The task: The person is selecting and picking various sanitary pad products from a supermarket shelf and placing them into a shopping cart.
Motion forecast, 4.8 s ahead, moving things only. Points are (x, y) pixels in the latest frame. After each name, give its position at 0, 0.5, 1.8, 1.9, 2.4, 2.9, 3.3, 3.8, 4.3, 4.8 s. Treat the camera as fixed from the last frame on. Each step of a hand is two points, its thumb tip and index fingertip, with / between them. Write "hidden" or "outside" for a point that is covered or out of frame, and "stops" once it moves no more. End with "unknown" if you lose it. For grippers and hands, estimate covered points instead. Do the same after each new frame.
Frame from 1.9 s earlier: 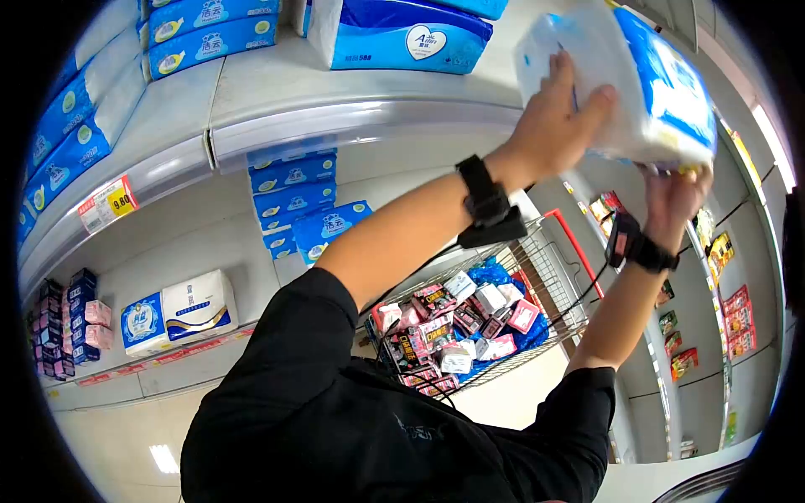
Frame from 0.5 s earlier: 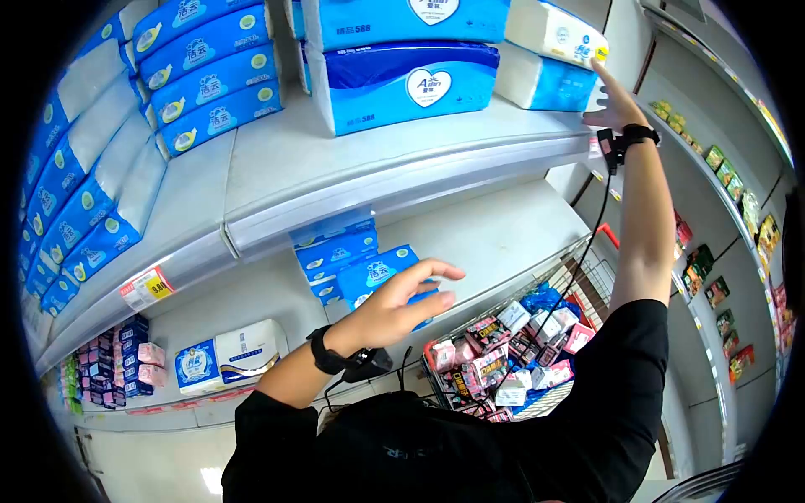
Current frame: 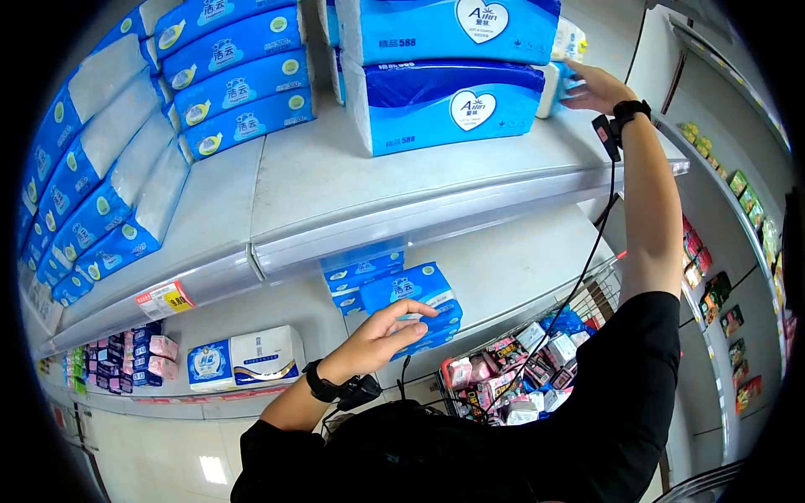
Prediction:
blue Hygienix tissue pack: (407, 290) (407, 290) (392, 307) (392, 308) (386, 335) (367, 373) (418, 406) stops
blue Hygienix tissue pack: (428, 324) (428, 324) (428, 324) (428, 324) (428, 324) (428, 324) (423, 312) (422, 312) (525, 313) (680, 233)
left hand: (427, 327)/(437, 312) (385, 337)/(395, 326) (288, 372)/(298, 368) (286, 372)/(296, 368) (286, 382)/(299, 381) (311, 324)/(342, 325) (354, 331)/(371, 342) (367, 325)/(378, 329) (327, 345)/(353, 341) (274, 389)/(298, 388)
right hand: (576, 55)/(579, 76) (587, 114)/(565, 105) (432, 316)/(440, 316) (432, 318)/(440, 317) (453, 347)/(465, 334) (430, 267)/(438, 260) (415, 354)/(431, 327) (434, 309)/(454, 310) (526, 371)/(537, 349) outside/(698, 465)

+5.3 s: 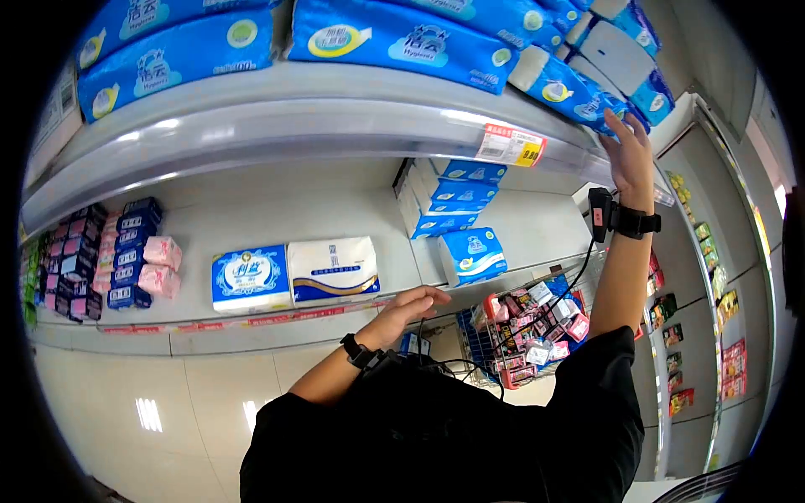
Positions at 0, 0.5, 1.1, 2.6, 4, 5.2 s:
blue Hygienix tissue pack: (413, 345) (413, 345) (413, 345) (419, 353) (415, 331) (568, 55)
left hand: (431, 297)/(446, 295) (398, 297)/(407, 294) (326, 369)/(335, 364) (330, 404)/(332, 402) (419, 432)/(397, 389) (522, 323)/(518, 285)
right hand: (614, 105)/(616, 104) (571, 225)/(593, 223) (430, 331)/(430, 320) (410, 372)/(418, 368) (512, 366)/(510, 365) (636, 125)/(610, 94)

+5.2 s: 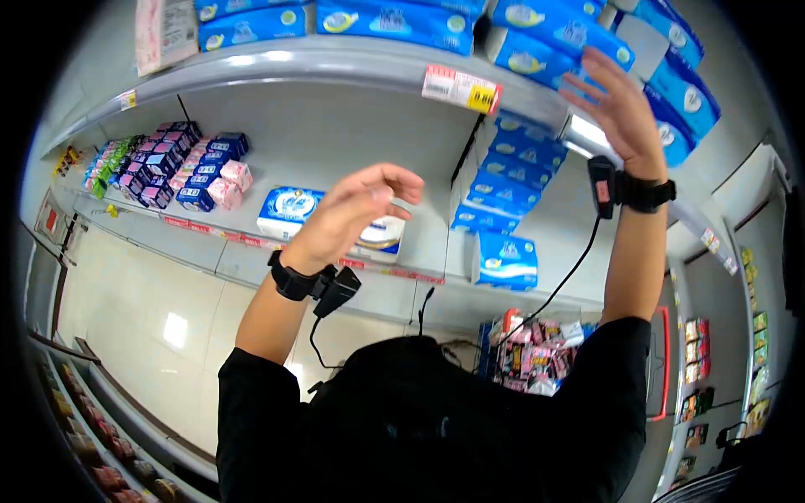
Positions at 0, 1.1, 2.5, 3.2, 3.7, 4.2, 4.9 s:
blue Hygienix tissue pack: (506, 262) (512, 257) outside outside stops
blue Hygienix tissue pack: hidden hidden hidden (522, 141) (514, 150) (517, 150) (550, 232)
left hand: (385, 189)/(419, 181) (376, 239)/(386, 243) (274, 230)/(295, 235) (354, 222)/(371, 223) (324, 233)/(342, 231) (313, 228)/(333, 229) (345, 225)/(358, 233)
right hand: (595, 63)/(583, 49) (522, 261)/(518, 266) outside (532, 141)/(552, 126) (534, 143)/(540, 132) (536, 150)/(543, 143) (594, 251)/(595, 225)

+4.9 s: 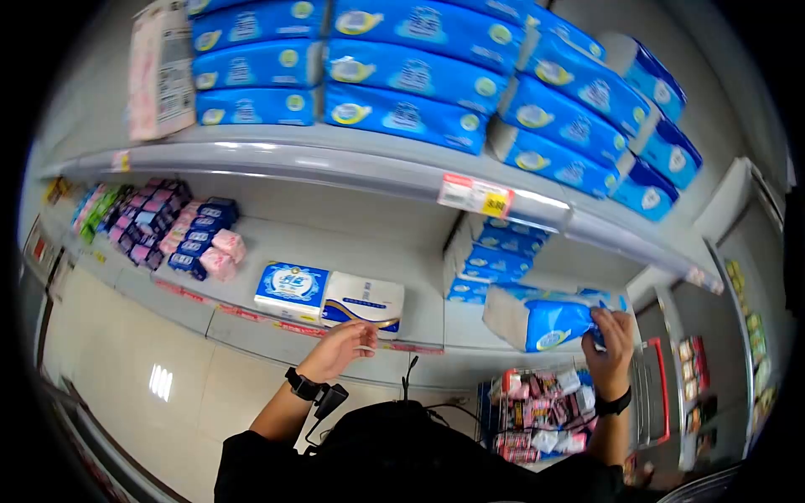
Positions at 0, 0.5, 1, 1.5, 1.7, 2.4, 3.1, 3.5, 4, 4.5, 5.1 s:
blue Hygienix tissue pack: (553, 319) (510, 333) (692, 164) (607, 47) stops
blue Hygienix tissue pack: hidden hidden (510, 231) (510, 231) (510, 231) (509, 215) (496, 225) (506, 233) (510, 234) (511, 290) hidden
left hand: (360, 323)/(372, 329) (457, 316)/(473, 299) (435, 324)/(466, 313) (397, 353)/(425, 350) (388, 348)/(411, 345) (361, 355)/(376, 350) (360, 347)/(374, 348) (375, 342)/(385, 344) (376, 354)/(388, 354) (360, 336)/(370, 337) (220, 327)/(232, 332)
right hand: (593, 330)/(594, 311) (535, 366)/(530, 351) (734, 239)/(755, 208) (612, 64)/(623, 32) (595, 155)/(602, 134) (530, 230)/(527, 209) (516, 236)/(520, 222) (522, 244)/(535, 220) (525, 240)/(532, 218) (548, 301)/(558, 282) unknown

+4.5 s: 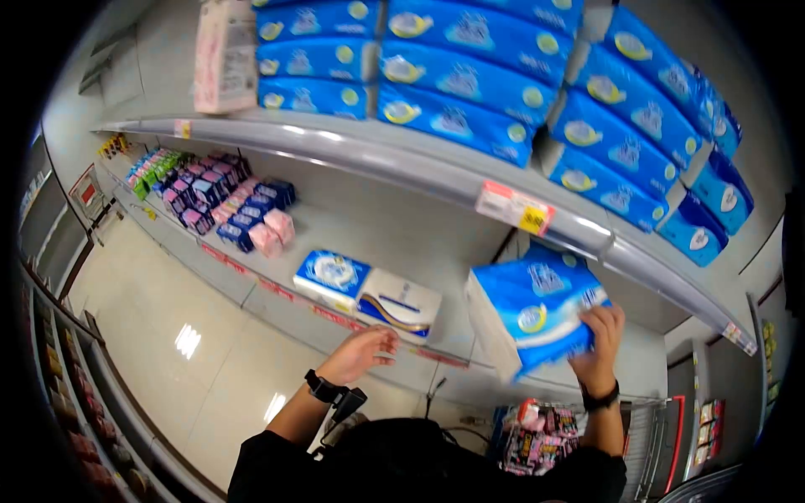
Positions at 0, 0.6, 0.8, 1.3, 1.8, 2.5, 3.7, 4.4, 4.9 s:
blue Hygienix tissue pack: (538, 312) hidden outside outside hidden hidden hidden outside outside
blue Hygienix tissue pack: hidden hidden hidden hidden hidden (552, 267) (535, 278) (414, 292) (311, 276)
blue Hygienix tissue pack: hidden hidden hidden hidden hidden (538, 284) hidden (555, 280) (692, 242)
left hand: (380, 329)/(390, 332) (249, 292)/(258, 299) (218, 287)/(228, 292) (182, 283)/(191, 285) (223, 281)/(235, 286) (500, 254)/(498, 247) (508, 265)/(507, 263) (375, 299)/(381, 290) (268, 281)/(283, 275)

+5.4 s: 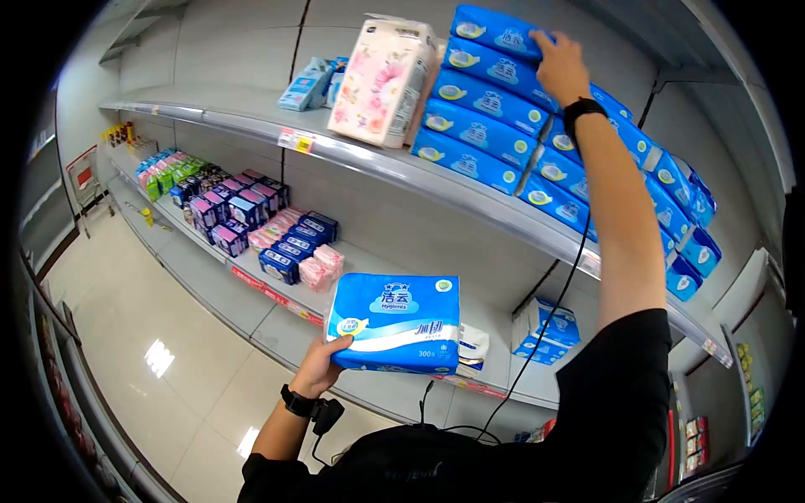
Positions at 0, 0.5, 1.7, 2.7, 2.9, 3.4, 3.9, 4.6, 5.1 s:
blue Hygienix tissue pack: (395, 323) (426, 305) (613, 94) hidden hidden hidden hidden hidden hidden
blue Hygienix tissue pack: (501, 33) (525, 54) (525, 54) hidden hidden hidden hidden hidden hidden
blue Hygienix tissue pack: (551, 323) (551, 323) (551, 323) (555, 321) (556, 322) (548, 320) (547, 320) (543, 319) (571, 322)
left hand: (350, 334)/(356, 324) (379, 315)/(383, 304) (426, 363)/(440, 355) (521, 356)/(522, 359) (520, 355)/(521, 358) (519, 349)/(522, 353) (505, 353)/(510, 356) (496, 365)/(501, 368) (497, 352)/(502, 355)
right hand: (550, 53)/(538, 26) (443, 365)/(410, 336) (631, 113)/(638, 88) (574, 326)/(562, 332) (571, 326)/(565, 334) (563, 331)/(552, 337) (544, 337)/(547, 316) (551, 325)/(554, 314) (593, 334)/(591, 318)

